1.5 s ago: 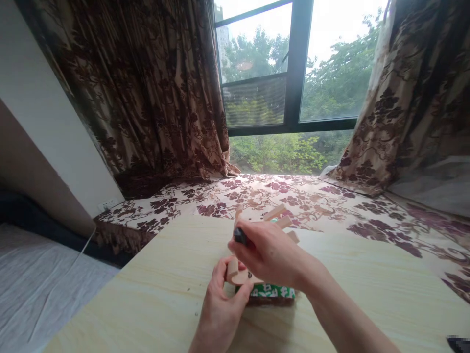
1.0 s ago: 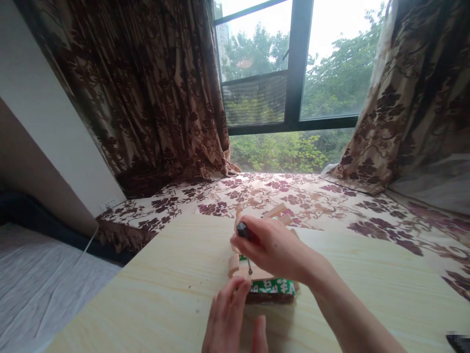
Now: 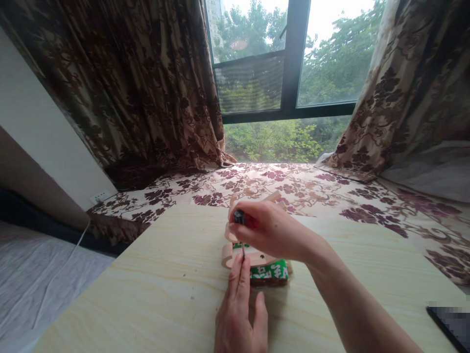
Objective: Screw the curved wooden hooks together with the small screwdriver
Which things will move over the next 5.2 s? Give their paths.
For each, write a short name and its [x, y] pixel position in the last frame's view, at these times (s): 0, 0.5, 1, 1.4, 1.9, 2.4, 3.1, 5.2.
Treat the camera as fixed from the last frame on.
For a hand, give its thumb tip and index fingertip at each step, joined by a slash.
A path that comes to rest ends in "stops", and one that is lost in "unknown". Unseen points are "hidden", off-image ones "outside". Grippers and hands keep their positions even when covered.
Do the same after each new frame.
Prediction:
small screwdriver with black and red handle: [240, 224] [238, 223] [240, 222] [240, 221] [242, 222] [242, 222] [244, 223] [238, 254]
right hand: [234, 227]/[236, 232] [230, 228]/[248, 232] [233, 225]/[242, 230] [231, 226]/[243, 230] [232, 224]/[238, 229] [232, 223]/[243, 226] [234, 214]/[248, 220] [229, 249]/[241, 261]

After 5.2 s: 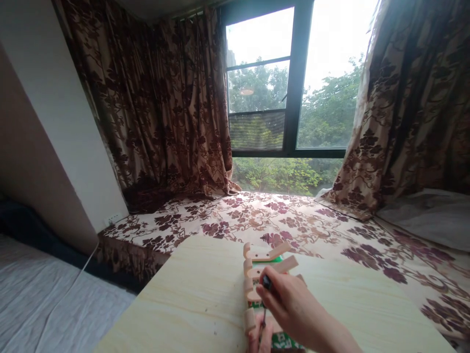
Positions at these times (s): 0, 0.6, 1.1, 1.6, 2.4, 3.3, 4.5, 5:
small screwdriver with black and red handle: [267, 289] [270, 297] [262, 296] [264, 293] [270, 301] [270, 297] [268, 293] [267, 293]
right hand: [260, 285]/[269, 296] [263, 288]/[271, 300] [262, 304]/[265, 308] [261, 303]/[264, 296] [278, 298]/[272, 304] [275, 299]/[269, 299] [270, 294]/[267, 290] [268, 293]/[267, 288]

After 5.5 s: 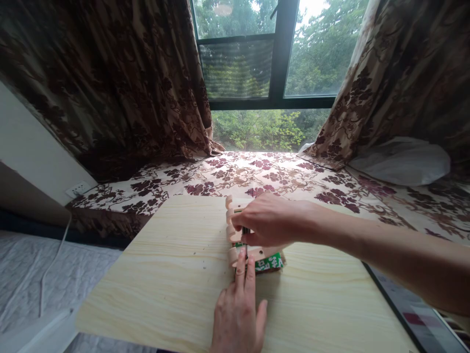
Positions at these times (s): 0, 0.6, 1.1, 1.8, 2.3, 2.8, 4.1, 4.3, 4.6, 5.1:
small screwdriver with black and red handle: [246, 235] [245, 241] [245, 246] [246, 231] [243, 232] [243, 233] [242, 234] stops

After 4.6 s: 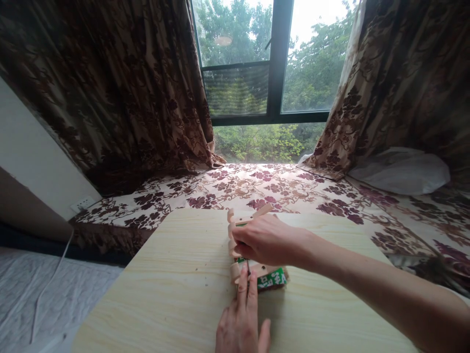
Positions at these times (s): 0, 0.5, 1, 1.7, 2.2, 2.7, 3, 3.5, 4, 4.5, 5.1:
left hand: [250, 318]/[251, 275] [250, 318]/[251, 275] [250, 318]/[251, 275] [252, 317]/[252, 274] [252, 319]/[252, 274] [253, 312]/[252, 270] [254, 302]/[255, 265] [247, 305]/[247, 271] [248, 306]/[248, 275] stops
right hand: [240, 248]/[246, 247] [243, 244]/[248, 247] [246, 246]/[250, 249] [246, 246]/[250, 250] [245, 247]/[248, 250] [244, 243]/[244, 245] [247, 238]/[246, 238] [243, 241]/[245, 239] [240, 243]/[243, 246] [237, 247]/[241, 250] [237, 251]/[243, 253]

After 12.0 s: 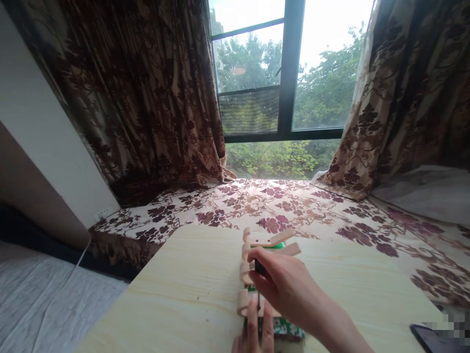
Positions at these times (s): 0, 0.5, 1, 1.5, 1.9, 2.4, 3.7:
small screwdriver with black and red handle: [259, 273] [263, 264] [264, 261] stops
right hand: [257, 271]/[251, 267] [258, 262]/[255, 263] [259, 259]/[263, 264] [262, 263]/[266, 267] [261, 263]/[265, 265] [259, 264]/[264, 267] [259, 257]/[273, 262]

